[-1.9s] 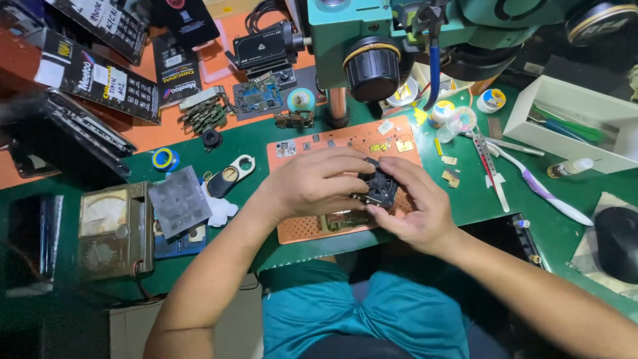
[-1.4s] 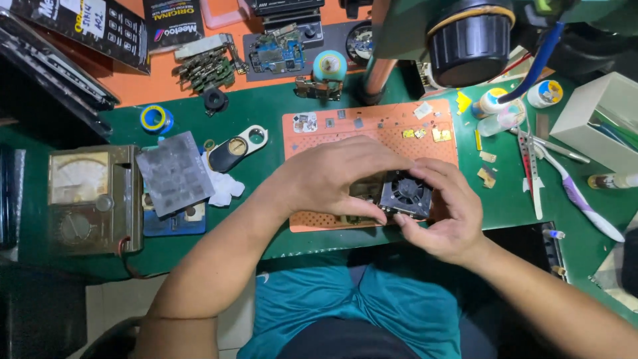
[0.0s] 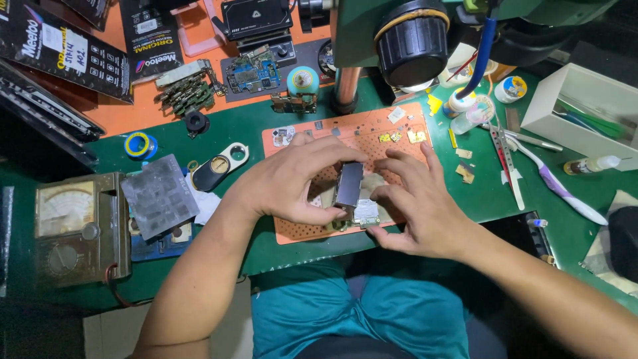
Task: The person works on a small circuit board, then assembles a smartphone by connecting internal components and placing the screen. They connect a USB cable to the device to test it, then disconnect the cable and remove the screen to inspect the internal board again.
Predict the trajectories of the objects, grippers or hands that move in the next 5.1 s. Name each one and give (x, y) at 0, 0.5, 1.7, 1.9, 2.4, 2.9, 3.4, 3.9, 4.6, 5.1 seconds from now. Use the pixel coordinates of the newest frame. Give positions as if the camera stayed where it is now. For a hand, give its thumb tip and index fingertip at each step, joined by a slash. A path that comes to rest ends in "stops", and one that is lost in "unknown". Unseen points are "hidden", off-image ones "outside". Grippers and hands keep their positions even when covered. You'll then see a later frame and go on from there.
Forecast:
small black cooling fan: (349, 185) (352, 200) (342, 201) stops
small green phone circuit board: (362, 213) (371, 202) (361, 203) stops
left hand: (343, 216)/(366, 158) (347, 228)/(367, 176) (340, 236)/(354, 175) (339, 234)/(352, 178) (352, 243)/(364, 180) (349, 234)/(374, 177) (344, 233)/(370, 176) stops
right hand: (365, 228)/(375, 197) (366, 217)/(377, 183) (361, 218)/(363, 184) stops

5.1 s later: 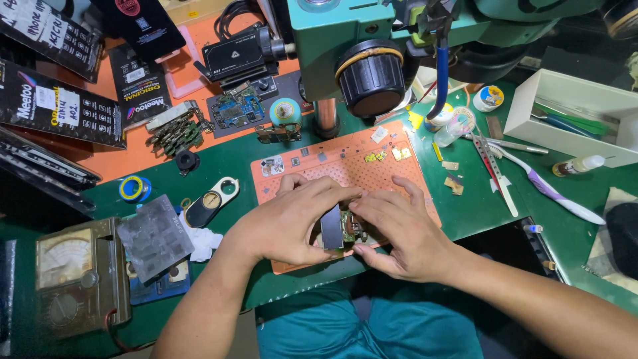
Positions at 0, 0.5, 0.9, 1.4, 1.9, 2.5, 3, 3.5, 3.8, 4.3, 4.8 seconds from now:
small green phone circuit board: (352, 226) (352, 227) (352, 227) (352, 227) (352, 226) (352, 227) (352, 226) (352, 226) (351, 226) (362, 212) (358, 215)
right hand: (352, 247)/(352, 209) (352, 246)/(352, 210) (352, 246)/(351, 210) (352, 247)/(351, 210) (352, 246)/(351, 210) (352, 246)/(351, 210) (352, 246)/(351, 210) (351, 246)/(351, 210) (354, 239)/(350, 209) (372, 222)/(363, 209) (368, 219)/(365, 196)

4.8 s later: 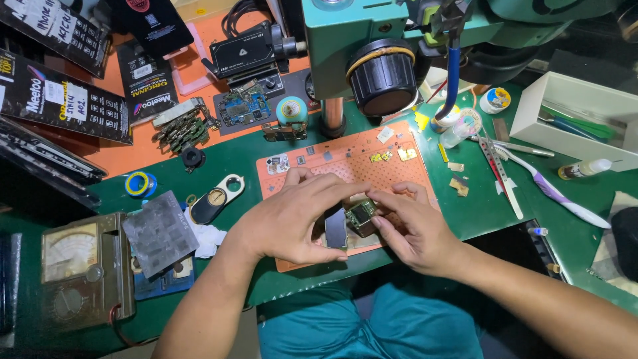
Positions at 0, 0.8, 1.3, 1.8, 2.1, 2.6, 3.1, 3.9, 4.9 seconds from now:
small green phone circuit board: (363, 214) (354, 220) stops
left hand: (348, 262)/(366, 190) (352, 256)/(372, 178) (362, 252)/(379, 187) (358, 243)/(381, 193) (356, 244)/(381, 193) (360, 247)/(382, 186) (358, 250)/(378, 187) (357, 243)/(381, 189) (352, 241)/(377, 189)
right hand: (373, 219)/(370, 196) (358, 234)/(358, 198) (356, 238)/(360, 206) (363, 239)/(363, 210) (368, 237)/(363, 209) (364, 234)/(360, 207) (359, 237)/(356, 206) (368, 238)/(363, 213) (368, 234)/(363, 213)

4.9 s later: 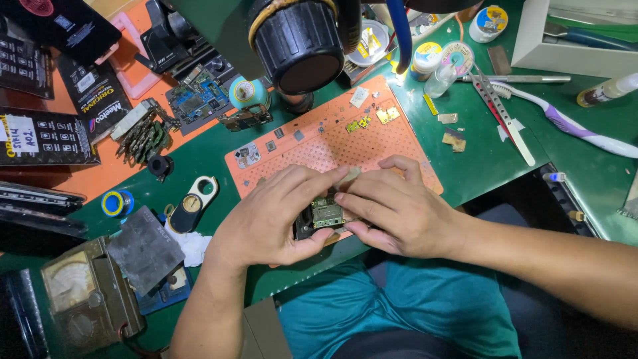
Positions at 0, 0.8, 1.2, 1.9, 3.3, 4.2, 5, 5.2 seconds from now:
small black cooling fan: (304, 221) (315, 211) (317, 208) (323, 208) (327, 201) (319, 207) (155, 160) (163, 164)
small green phone circuit board: (328, 212) (334, 210) (355, 211) (350, 209) (344, 201) (352, 200) (353, 195) (354, 191)
left hand: (332, 232)/(347, 170) (332, 246)/(326, 152) (318, 233)/(334, 183) (326, 240)/(335, 182) (340, 235)/(342, 165) (336, 250)/(332, 171) (190, 174)/(130, 136) (196, 179)/(140, 135)
right hand: (347, 222)/(338, 199) (343, 224)/(338, 201) (373, 210)/(349, 199) (343, 222)/(332, 178) (349, 213)/(335, 183) (356, 212)/(349, 173) (355, 203)/(343, 172) (363, 199)/(352, 167)

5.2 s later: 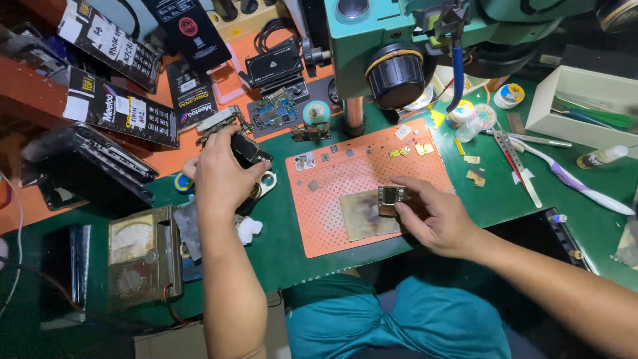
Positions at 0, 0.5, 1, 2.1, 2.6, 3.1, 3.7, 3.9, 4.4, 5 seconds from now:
small green phone circuit board: (392, 198) (412, 201) outside hidden hidden outside outside outside outside outside
left hand: (269, 167)/(238, 126) (269, 141)/(254, 117) (589, 277)/(611, 269) outside outside outside outside outside outside outside
right hand: (398, 206)/(394, 179) (424, 202)/(408, 178) outside outside outside outside outside outside outside outside

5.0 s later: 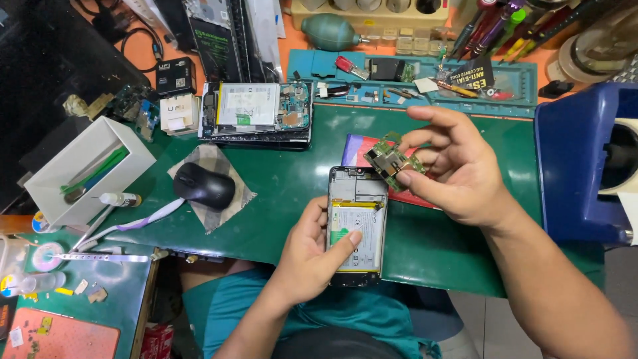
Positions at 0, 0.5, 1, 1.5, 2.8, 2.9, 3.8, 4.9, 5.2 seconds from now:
small green phone circuit board: (392, 163) (388, 163) (384, 162) (367, 178) (357, 197) (357, 198) (357, 197) (344, 207) (346, 201)
open smartphone body with yellow-edged battery: (356, 227) (364, 226) (362, 226) (364, 225) (359, 228) (359, 228) (360, 231) (343, 232) (346, 237)
left hand: (357, 234)/(350, 204) (360, 234)/(354, 204) (358, 234)/(353, 204) (359, 232)/(354, 199) (347, 230)/(353, 217) (348, 229)/(354, 218) (347, 228)/(353, 215) (327, 229)/(337, 221) (329, 220)/(339, 228)
right hand: (403, 178)/(414, 114) (403, 175)/(401, 135) (406, 164)/(395, 139) (388, 179)/(390, 160) (380, 196)/(387, 189) (380, 198)/(388, 191) (378, 197)/(386, 188) (366, 231)/(373, 219) (388, 202)/(382, 173)

